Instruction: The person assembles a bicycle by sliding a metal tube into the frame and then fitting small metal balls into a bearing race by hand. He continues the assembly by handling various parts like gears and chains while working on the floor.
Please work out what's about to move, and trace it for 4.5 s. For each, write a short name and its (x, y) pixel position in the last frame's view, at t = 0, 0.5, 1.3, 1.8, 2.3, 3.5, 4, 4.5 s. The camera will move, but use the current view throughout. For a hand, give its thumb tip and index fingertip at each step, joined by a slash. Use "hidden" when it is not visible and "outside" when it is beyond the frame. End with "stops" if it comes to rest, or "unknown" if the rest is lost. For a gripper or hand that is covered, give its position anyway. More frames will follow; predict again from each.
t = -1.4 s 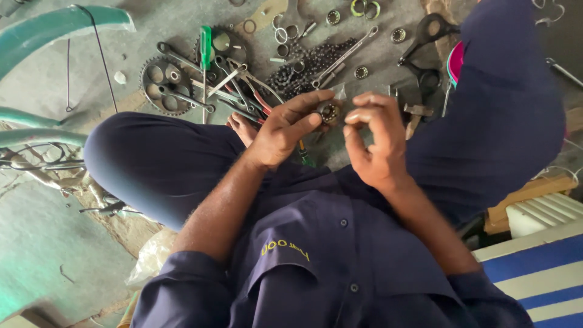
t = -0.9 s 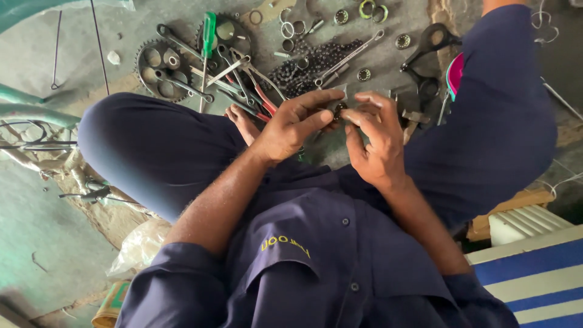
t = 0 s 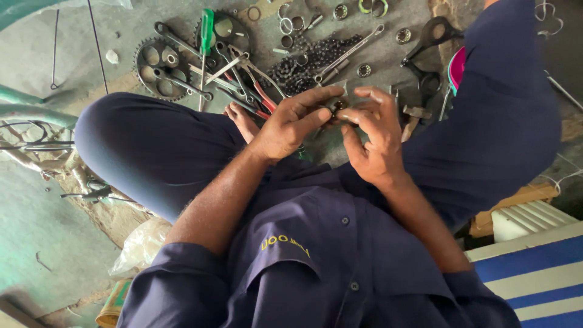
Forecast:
small ring-shaped ball bearing race: (336, 108) (337, 109) (338, 111) (336, 110) (336, 111) (384, 69) hidden hidden
left hand: (328, 114)/(339, 90) (328, 112)/(340, 89) (330, 112)/(341, 90) (328, 112)/(339, 93) (329, 111)/(341, 93) (326, 130)/(321, 109) (334, 163)/(324, 129) (133, 204)/(120, 208)
right hand: (346, 126)/(343, 114) (345, 126)/(342, 112) (347, 127)/(341, 107) (351, 126)/(346, 105) (352, 126)/(346, 106) (378, 73)/(393, 53) (371, 100)/(376, 83) unknown

